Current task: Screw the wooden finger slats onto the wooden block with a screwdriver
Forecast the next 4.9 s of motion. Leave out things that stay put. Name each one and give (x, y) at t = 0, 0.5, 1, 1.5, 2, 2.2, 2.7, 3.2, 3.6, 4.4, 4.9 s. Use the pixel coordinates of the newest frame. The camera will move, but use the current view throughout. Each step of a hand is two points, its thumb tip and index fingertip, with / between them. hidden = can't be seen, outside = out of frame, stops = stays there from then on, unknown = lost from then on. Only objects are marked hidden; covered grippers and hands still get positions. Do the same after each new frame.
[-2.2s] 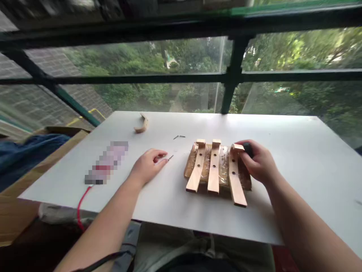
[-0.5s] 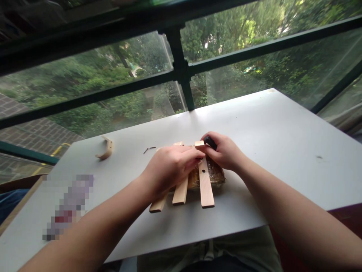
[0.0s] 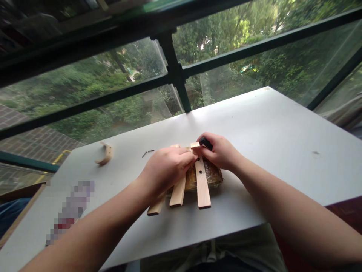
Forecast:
black-handled screwdriver: (206, 143) (205, 143) (229, 130) (213, 145) (211, 145) (210, 145) (201, 137) (193, 137) (196, 141) stops
left hand: (192, 159)/(192, 164) (197, 160)/(199, 159) (198, 160)/(200, 158) (196, 160)/(190, 160) (196, 161)/(191, 160) (195, 160)/(194, 160) (189, 140)/(187, 124) (193, 140)/(194, 135) (190, 140)/(194, 136) (196, 148)/(195, 139) (198, 146)/(195, 136)
right hand: (200, 148)/(199, 147) (201, 149)/(198, 148) (221, 126)/(218, 131) (204, 152)/(205, 148) (200, 154)/(204, 150) (198, 152)/(203, 151) (188, 146)/(196, 147) (194, 156)/(194, 153) (203, 155)/(197, 158) (197, 155)/(198, 157) (196, 154)/(187, 150)

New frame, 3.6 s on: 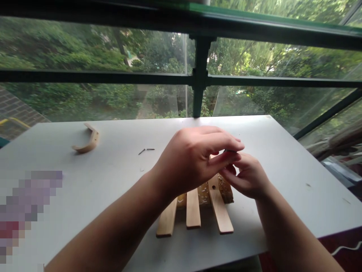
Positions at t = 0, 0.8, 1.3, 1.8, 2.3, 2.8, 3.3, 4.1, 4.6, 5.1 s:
black-handled screwdriver: (229, 155) (228, 155) (229, 154) (231, 153) (227, 152) (228, 153) (228, 149) (227, 151) (227, 150) (226, 148)
left hand: (238, 155)/(245, 153) (240, 164)/(244, 155) (239, 163)/(241, 152) (239, 159)/(249, 150) (230, 158)/(247, 150) (241, 171)/(240, 143) (231, 161)/(231, 152) (228, 159)/(241, 147) (226, 157)/(243, 148) (226, 156)/(242, 143)
right hand: (222, 169)/(219, 171) (216, 167)/(216, 170) (215, 166)/(207, 160) (215, 167)/(214, 166) (220, 170)/(213, 169) (220, 167)/(215, 167) (216, 166)/(219, 172) (215, 166)/(215, 170) (218, 166)/(213, 167) (217, 166)/(216, 170)

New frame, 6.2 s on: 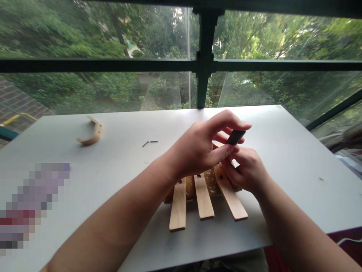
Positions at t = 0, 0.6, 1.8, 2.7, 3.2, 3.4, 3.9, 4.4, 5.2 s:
left hand: (236, 150)/(252, 132) (236, 150)/(252, 134) (241, 144)/(243, 133) (236, 149)/(248, 136) (234, 151)/(251, 140) (241, 152)/(252, 136) (246, 152)/(245, 129) (244, 150)/(240, 133) (238, 149)/(243, 136)
right hand: (223, 157)/(220, 160) (223, 159)/(218, 160) (222, 160)/(228, 167) (221, 164)/(224, 168) (223, 161)/(221, 164) stops

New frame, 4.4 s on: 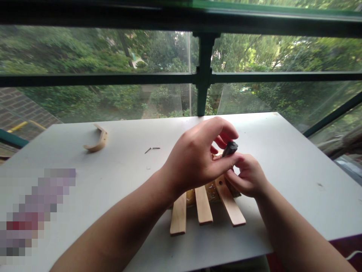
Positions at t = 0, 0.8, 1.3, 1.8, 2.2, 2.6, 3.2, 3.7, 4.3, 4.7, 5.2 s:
black-handled screwdriver: (229, 150) (230, 150) (231, 148) (231, 148) (229, 150) (231, 150) (233, 147) (233, 149) (233, 149) (232, 150) (237, 151)
left hand: (239, 157)/(234, 141) (234, 155)/(238, 143) (233, 154)/(237, 144) (229, 154)/(240, 145) (237, 158)/(239, 142) (237, 160)/(236, 145) (231, 153)/(244, 137) (237, 158)/(236, 139) (230, 150)/(245, 141) (237, 156)/(247, 148) (241, 158)/(249, 148)

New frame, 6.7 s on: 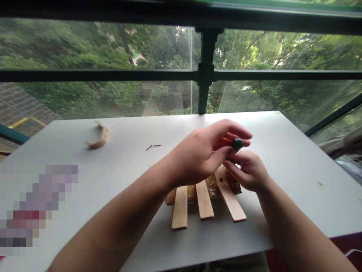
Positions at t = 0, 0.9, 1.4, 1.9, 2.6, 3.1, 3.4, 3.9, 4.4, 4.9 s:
left hand: (233, 150)/(252, 141) (242, 157)/(240, 144) (231, 148)/(251, 140) (244, 162)/(226, 146) (235, 150)/(243, 139) (243, 154)/(229, 143) (250, 162)/(219, 148) (238, 156)/(239, 137) (235, 152)/(246, 141) (229, 154)/(251, 153)
right hand: (225, 162)/(219, 166) (222, 162)/(226, 167) (227, 161)/(223, 164) (225, 164)/(225, 167) (225, 161)/(226, 171) (224, 161)/(224, 170) (225, 162)/(226, 170) (224, 162)/(225, 169) stops

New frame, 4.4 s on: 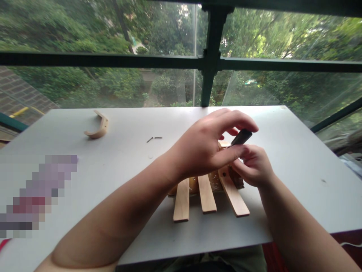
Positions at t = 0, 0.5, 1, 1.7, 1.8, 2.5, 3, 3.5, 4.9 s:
left hand: (242, 145)/(255, 134) (235, 147)/(260, 146) (242, 145)/(259, 150) (248, 146)/(259, 143) (248, 145)/(258, 142) (245, 144)/(263, 146) (248, 145)/(263, 142) (246, 145)/(261, 143) (245, 142)/(248, 145)
right hand: (228, 155)/(228, 164) (224, 159)/(226, 164) (225, 160)/(222, 162) (228, 158)/(226, 163) (227, 159)/(226, 165) (234, 155)/(226, 149) (231, 157)/(226, 143) (229, 155)/(232, 153) (231, 156)/(229, 150)

